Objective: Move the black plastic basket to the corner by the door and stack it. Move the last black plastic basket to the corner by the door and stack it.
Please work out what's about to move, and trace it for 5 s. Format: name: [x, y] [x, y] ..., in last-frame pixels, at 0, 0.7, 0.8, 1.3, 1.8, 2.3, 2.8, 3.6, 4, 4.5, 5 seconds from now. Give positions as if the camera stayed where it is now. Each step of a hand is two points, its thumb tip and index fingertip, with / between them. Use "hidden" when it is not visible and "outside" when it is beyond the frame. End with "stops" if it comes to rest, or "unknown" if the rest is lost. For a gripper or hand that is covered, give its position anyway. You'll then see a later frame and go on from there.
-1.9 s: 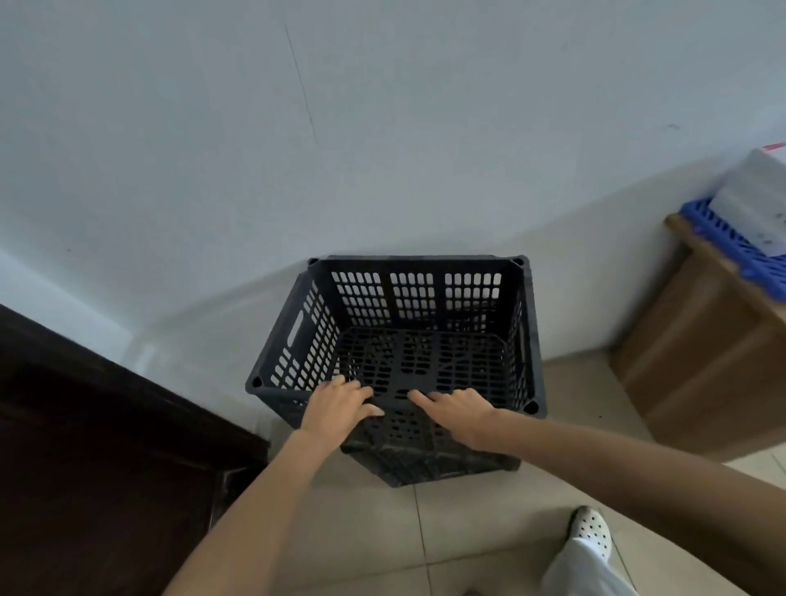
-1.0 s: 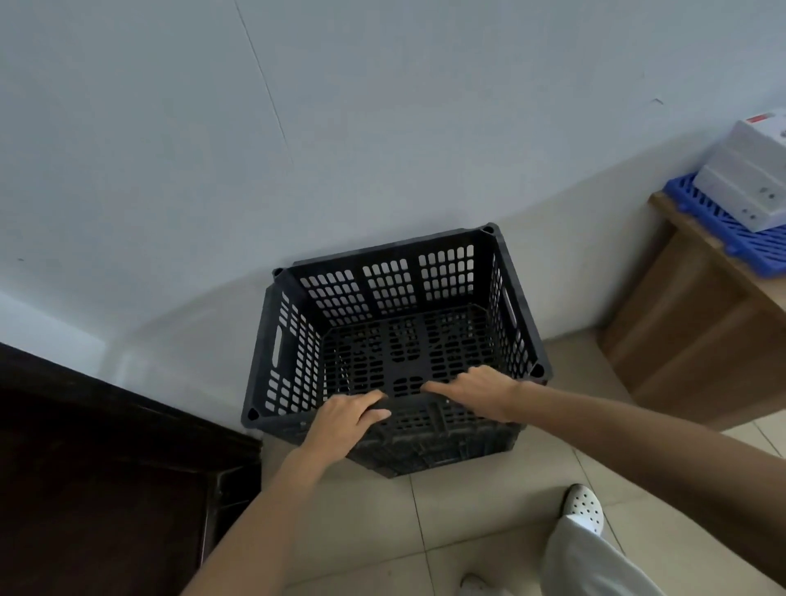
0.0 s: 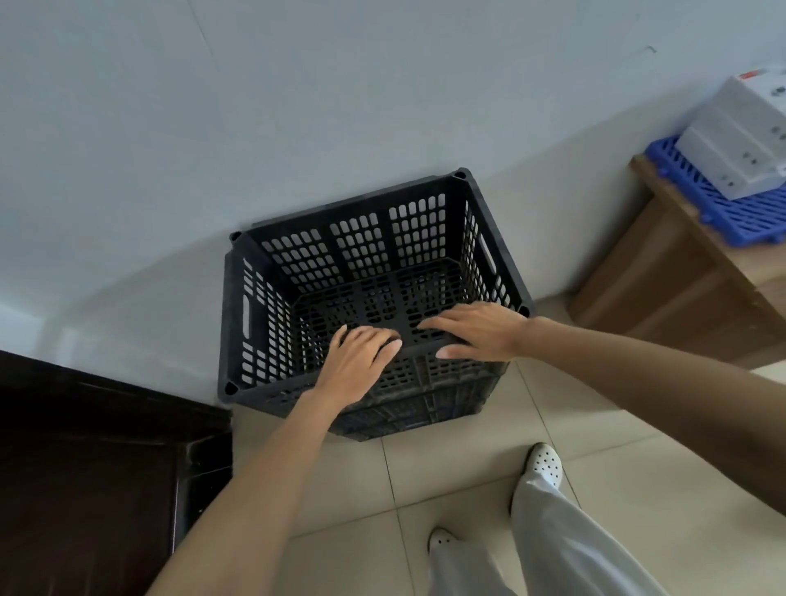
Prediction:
left hand: [396, 341]/[398, 337] [439, 299]/[437, 277] [446, 262]/[446, 233] [432, 224]/[476, 177] [388, 245]/[412, 197] [245, 318]/[213, 290] [239, 311]/[219, 291] [215, 584]/[201, 568] outside outside unknown
right hand: [435, 353]/[419, 321] [459, 280]/[457, 246] [478, 254]/[485, 214] [477, 244]/[491, 195] [468, 238]/[461, 187] [256, 272]/[206, 252] [258, 294]/[207, 269] [211, 468]/[198, 481] outside outside unknown

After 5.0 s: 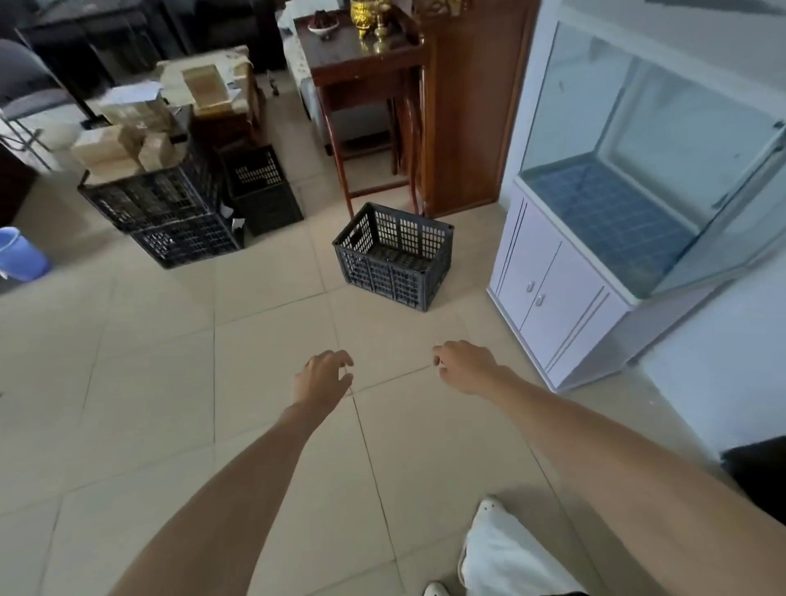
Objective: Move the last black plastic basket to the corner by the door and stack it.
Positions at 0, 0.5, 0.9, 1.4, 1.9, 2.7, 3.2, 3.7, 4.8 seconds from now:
black plastic basket: [394, 256] [394, 256] [394, 256] [394, 256] [394, 256] [394, 255] [404, 212] [409, 183] [424, 255]
left hand: [348, 374]/[351, 363] [352, 242]/[353, 240] [339, 203]/[340, 203] [360, 183]/[361, 185] [373, 226]/[368, 228] [369, 241]/[360, 244] [369, 189]/[359, 190] [366, 143]/[359, 144] [423, 172]/[425, 170]
right hand: [451, 363]/[437, 362] [426, 237]/[422, 245] [408, 203]/[409, 211] [409, 174]/[410, 181] [417, 198]/[417, 199] [413, 216]/[420, 213] [436, 174]/[436, 167] [446, 140]/[449, 139] [444, 250]/[455, 265]

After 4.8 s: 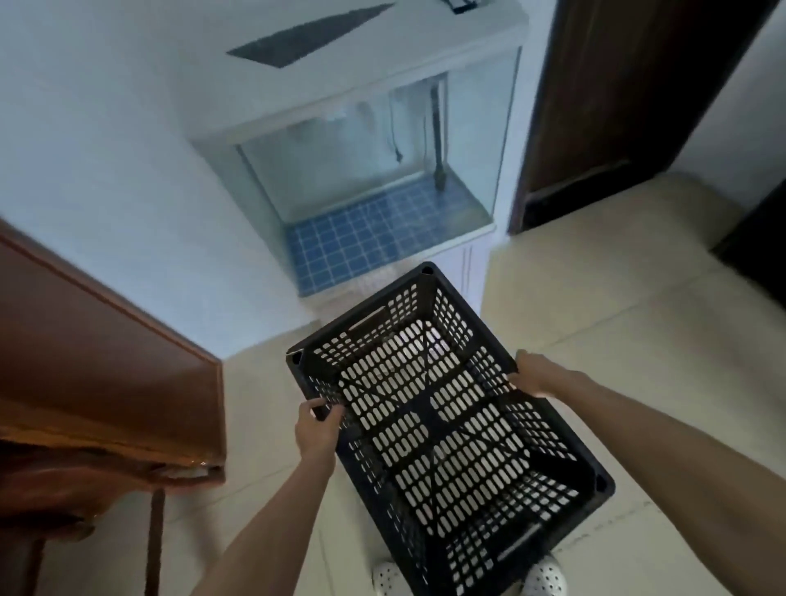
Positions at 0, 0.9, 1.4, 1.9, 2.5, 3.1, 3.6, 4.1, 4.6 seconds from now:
black plastic basket: [442, 424] outside outside outside outside outside outside outside outside
left hand: [342, 408]/[329, 406] [779, 180]/[774, 156] outside outside outside outside outside outside outside
right hand: [510, 373]/[520, 363] outside outside outside outside outside outside outside outside

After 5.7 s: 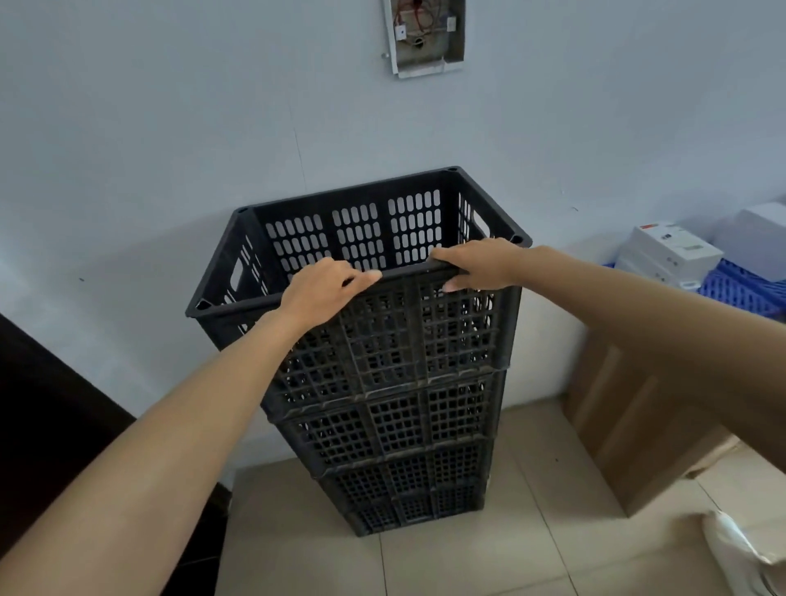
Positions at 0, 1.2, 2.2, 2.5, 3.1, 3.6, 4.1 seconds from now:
left hand: [377, 269]/[351, 287] [494, 239]/[484, 219] [300, 248]/[293, 221] [256, 250]/[241, 210] [258, 241]/[236, 203] [252, 236]/[226, 204] [229, 258]/[212, 236]
right hand: [441, 284]/[434, 264] [465, 210]/[467, 181] [342, 222]/[323, 196] [285, 224]/[270, 191] [289, 236]/[264, 200] [275, 234]/[252, 197] [240, 265]/[222, 234]

